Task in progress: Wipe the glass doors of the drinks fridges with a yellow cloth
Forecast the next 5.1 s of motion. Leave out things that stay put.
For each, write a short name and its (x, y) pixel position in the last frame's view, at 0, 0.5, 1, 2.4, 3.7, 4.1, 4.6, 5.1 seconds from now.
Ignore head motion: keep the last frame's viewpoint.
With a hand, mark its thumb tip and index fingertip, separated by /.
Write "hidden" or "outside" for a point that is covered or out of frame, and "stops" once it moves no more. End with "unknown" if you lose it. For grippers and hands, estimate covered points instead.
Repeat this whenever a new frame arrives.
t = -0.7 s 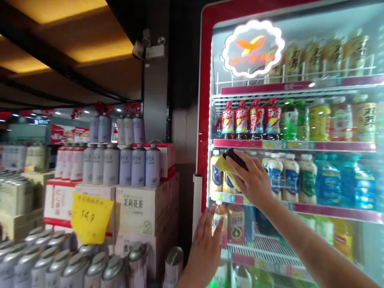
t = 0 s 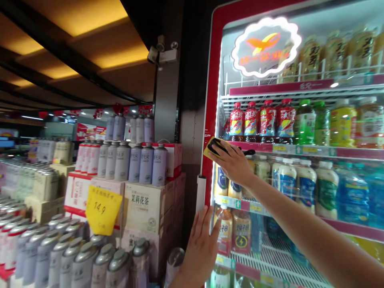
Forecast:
yellow and black cloth: (216, 150) (215, 121) (210, 109) (248, 92) (292, 90) (319, 85) (341, 81) (364, 76)
left hand: (207, 239)/(222, 216) (204, 185)/(212, 167) (208, 152)/(209, 137) (234, 128)/(231, 112) (264, 114)/(261, 96) (280, 113)/(279, 93) (298, 111)/(293, 92) (317, 110)/(316, 91)
right hand: (219, 162)/(207, 155) (217, 129)/(206, 119) (213, 119)/(203, 111) (246, 106)/(237, 94) (289, 104)/(280, 89) (312, 99)/(304, 81) (334, 98)/(325, 79) (362, 91)/(347, 74)

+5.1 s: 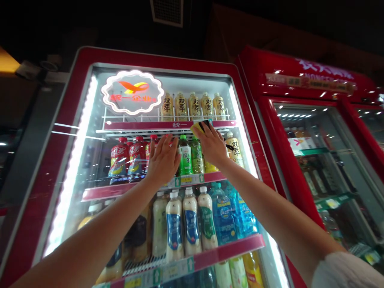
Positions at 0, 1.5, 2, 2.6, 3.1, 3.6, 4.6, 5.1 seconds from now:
yellow and black cloth: (202, 129) (227, 121) (238, 118) (246, 126) (244, 130) (237, 135) (242, 143) (235, 142)
left hand: (179, 154)/(177, 138) (213, 157)/(212, 140) (227, 152)/(226, 136) (237, 149)/(234, 134) (237, 151)/(234, 135) (231, 157)/(227, 141) (222, 164)/(219, 147) (216, 165)/(210, 149)
right hand: (204, 139)/(194, 126) (232, 132)/(220, 118) (242, 130)/(231, 117) (249, 135)/(240, 124) (248, 139)/(238, 130) (243, 143)/(233, 134) (244, 150)/(235, 146) (236, 149)/(227, 144)

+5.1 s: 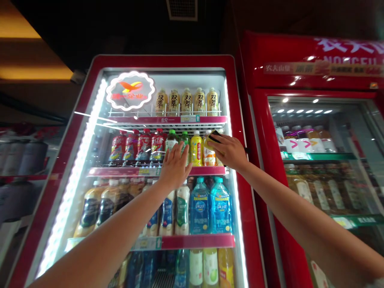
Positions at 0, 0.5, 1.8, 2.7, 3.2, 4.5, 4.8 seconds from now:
yellow and black cloth: (214, 141) (209, 139) (179, 135) (168, 130) (161, 128) (136, 141) (120, 139)
left hand: (190, 162)/(188, 146) (184, 158)/(182, 142) (165, 162)/(163, 145) (145, 165)/(144, 148) (136, 168)/(135, 150) (108, 167)/(109, 150) (108, 168)/(107, 151)
right hand: (214, 147)/(206, 142) (211, 145)/(202, 140) (179, 143)/(172, 136) (164, 137)/(161, 128) (157, 136)/(155, 126) (135, 148)/(130, 142) (119, 148)/(116, 141)

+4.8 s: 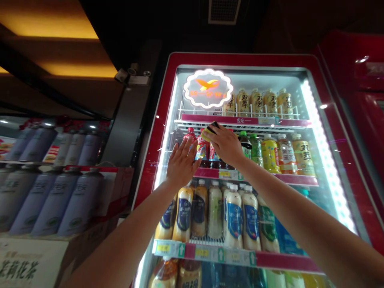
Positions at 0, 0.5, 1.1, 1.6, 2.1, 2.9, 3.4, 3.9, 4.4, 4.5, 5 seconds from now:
yellow and black cloth: (211, 131) (197, 131) (186, 140) (173, 141) (162, 142) (154, 138) (174, 146) (188, 146) (208, 142) (199, 142) (210, 136)
left hand: (199, 160)/(198, 142) (189, 167)/(184, 146) (172, 162)/(167, 144) (164, 171)/(160, 152) (158, 180)/(156, 159) (149, 183)/(147, 161) (152, 174)/(149, 153) (169, 166)/(165, 146) (185, 161)/(181, 143) (186, 161)/(182, 142) (203, 157)/(201, 138)
right hand: (212, 140)/(204, 133) (197, 142)/(188, 133) (189, 148)/(179, 144) (177, 148)/(166, 145) (165, 146)/(154, 144) (156, 147)/(147, 143) (171, 155)/(165, 143) (186, 154)/(182, 143) (203, 151)/(201, 138) (196, 151)/(190, 139) (213, 144)/(202, 136)

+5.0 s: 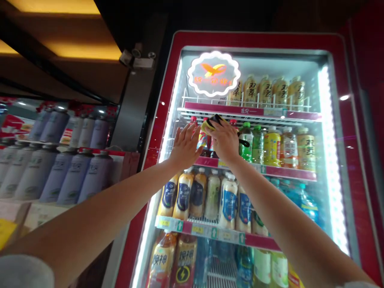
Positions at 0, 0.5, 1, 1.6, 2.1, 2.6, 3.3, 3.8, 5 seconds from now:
yellow and black cloth: (211, 126) (226, 124) (245, 125) (266, 115) (276, 115) (288, 116) (317, 132) (334, 135) (349, 125)
left hand: (202, 146)/(202, 127) (211, 144)/(209, 126) (225, 141)/(224, 124) (244, 142)/(246, 125) (254, 143)/(250, 126) (262, 143)/(262, 126) (279, 149)/(280, 131) (298, 150)/(301, 132) (323, 166)/(333, 144)
right hand: (213, 134)/(203, 126) (225, 136)/(216, 124) (243, 139)/(235, 123) (265, 130)/(257, 113) (276, 131)/(266, 114) (289, 129)/(280, 112) (310, 144)/(305, 124) (330, 148)/(321, 128) (347, 139)/(339, 118)

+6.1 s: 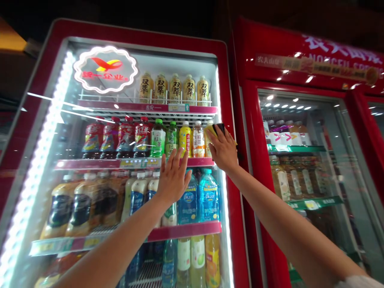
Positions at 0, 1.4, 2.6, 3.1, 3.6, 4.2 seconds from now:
yellow and black cloth: (215, 132) (188, 135) (138, 140) (114, 142) (98, 141) (69, 146)
left hand: (189, 170)/(188, 150) (156, 169)/(154, 150) (117, 171)/(116, 152) (101, 175)/(98, 153) (74, 182)/(70, 159) (45, 190)/(49, 167)
right hand: (212, 144)/(207, 131) (188, 146)/(180, 133) (139, 154)/(128, 143) (115, 156)/(104, 142) (97, 155)/(87, 141) (73, 160)/(59, 147)

